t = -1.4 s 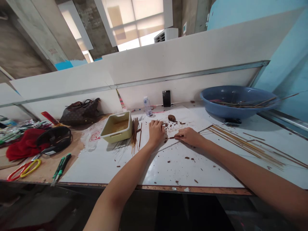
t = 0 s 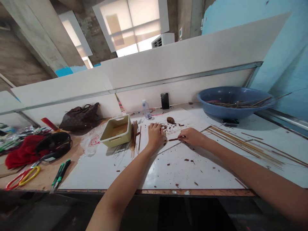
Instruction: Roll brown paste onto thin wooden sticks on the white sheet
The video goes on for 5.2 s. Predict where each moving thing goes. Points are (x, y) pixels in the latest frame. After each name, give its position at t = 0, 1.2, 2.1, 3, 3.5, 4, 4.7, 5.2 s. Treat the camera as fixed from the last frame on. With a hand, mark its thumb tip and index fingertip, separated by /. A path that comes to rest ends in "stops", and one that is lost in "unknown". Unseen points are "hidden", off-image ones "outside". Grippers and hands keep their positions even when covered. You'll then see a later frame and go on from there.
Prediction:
left hand: (161, 128)/(164, 127) (160, 128)/(163, 127) (159, 127)/(160, 122) (159, 127)/(160, 122) (159, 127)/(161, 122) (159, 127)/(161, 123) (159, 128)/(161, 123) (170, 132)/(172, 131)

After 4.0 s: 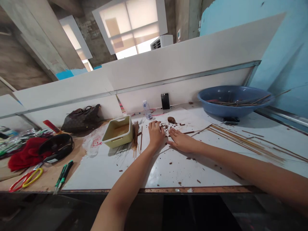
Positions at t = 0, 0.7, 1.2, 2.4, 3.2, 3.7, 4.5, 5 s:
thin stick coated in brown paste: (178, 134) (178, 136) (175, 135) (176, 132) (177, 136) (177, 136) (178, 134) (188, 133)
left hand: (160, 127)/(162, 123) (160, 128)/(162, 123) (171, 132)/(173, 131) (171, 132)/(172, 130) (157, 127)/(156, 117) (158, 128)/(159, 119) (160, 127)/(164, 121) (183, 136)/(183, 133)
right hand: (167, 143)/(166, 132) (170, 141)/(167, 131) (177, 135)/(176, 136) (179, 132)/(177, 133) (182, 131)/(176, 124) (187, 134)/(186, 129) (194, 132)/(193, 133) (198, 133)/(197, 134)

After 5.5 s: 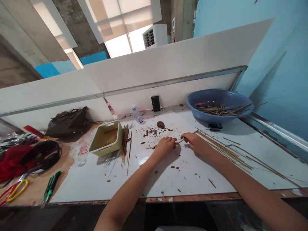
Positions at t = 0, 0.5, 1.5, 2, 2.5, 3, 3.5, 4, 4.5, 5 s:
thin stick coated in brown paste: (178, 141) (178, 143) (178, 143) (178, 143) (178, 143) (178, 143) (178, 142) (167, 142) (166, 143) (166, 146)
left hand: (176, 144)/(176, 141) (175, 145)/(173, 144) (173, 146)/(173, 145) (173, 147)/(173, 145) (173, 147)/(173, 145) (173, 147)/(173, 146) (173, 147)/(172, 145) (158, 132)/(159, 130) (164, 150)/(161, 142) (165, 154)/(162, 145)
right hand: (189, 142)/(181, 141) (190, 142)/(182, 142) (191, 141)/(183, 142) (191, 141)/(183, 141) (191, 141)/(183, 141) (191, 140)/(184, 141) (190, 141)/(183, 141) (187, 139)/(182, 140) (170, 150)/(169, 140) (167, 159)/(168, 145)

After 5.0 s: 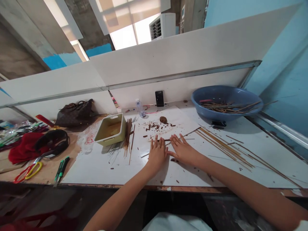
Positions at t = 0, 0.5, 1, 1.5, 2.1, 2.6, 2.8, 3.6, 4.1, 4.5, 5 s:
thin stick coated in brown paste: (167, 140) (167, 139) (166, 140) (166, 138) (167, 139) (165, 138) (162, 139) (174, 127) (167, 137) (164, 141) (165, 141)
left hand: (166, 148)/(164, 139) (164, 147)/(163, 138) (163, 149)/(162, 139) (169, 148)/(169, 136) (166, 146)/(165, 136) (161, 142)/(161, 133) (152, 141)/(152, 140) (157, 138)/(156, 138) (148, 130)/(150, 125) (168, 151)/(166, 140) (167, 152)/(166, 140)
right hand: (167, 152)/(169, 139) (168, 151)/(168, 137) (169, 151)/(170, 136) (164, 145)/(166, 136) (164, 147)/(167, 136) (166, 144)/(166, 133) (171, 140)/(168, 137) (182, 129)/(181, 130) (176, 136)/(175, 137) (170, 141)/(167, 139) (164, 150)/(164, 139)

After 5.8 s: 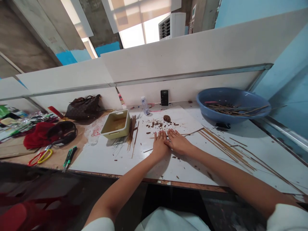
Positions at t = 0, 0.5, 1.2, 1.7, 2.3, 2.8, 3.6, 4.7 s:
left hand: (168, 142)/(166, 133) (167, 142)/(165, 133) (165, 145)/(164, 136) (164, 144)/(162, 135) (164, 146)/(161, 136) (175, 147)/(173, 135) (173, 145)/(171, 135) (170, 147)/(167, 137)
right hand: (164, 142)/(166, 133) (165, 143)/(167, 133) (166, 147)/(168, 136) (166, 148)/(168, 136) (169, 149)/(168, 136) (172, 145)/(172, 134) (172, 147)/(172, 135) (171, 149)/(172, 137)

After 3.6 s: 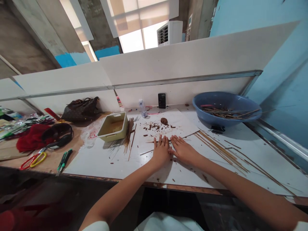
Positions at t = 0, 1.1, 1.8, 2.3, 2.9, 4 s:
left hand: (170, 147)/(168, 137) (166, 150)/(164, 140) (165, 148)/(163, 139) (163, 148)/(161, 139) (163, 150)/(160, 140) (161, 146)/(159, 138)
right hand: (168, 150)/(169, 138) (167, 152)/(169, 139) (167, 150)/(169, 138) (167, 150)/(169, 138) (175, 143)/(173, 139) (170, 139)/(169, 141)

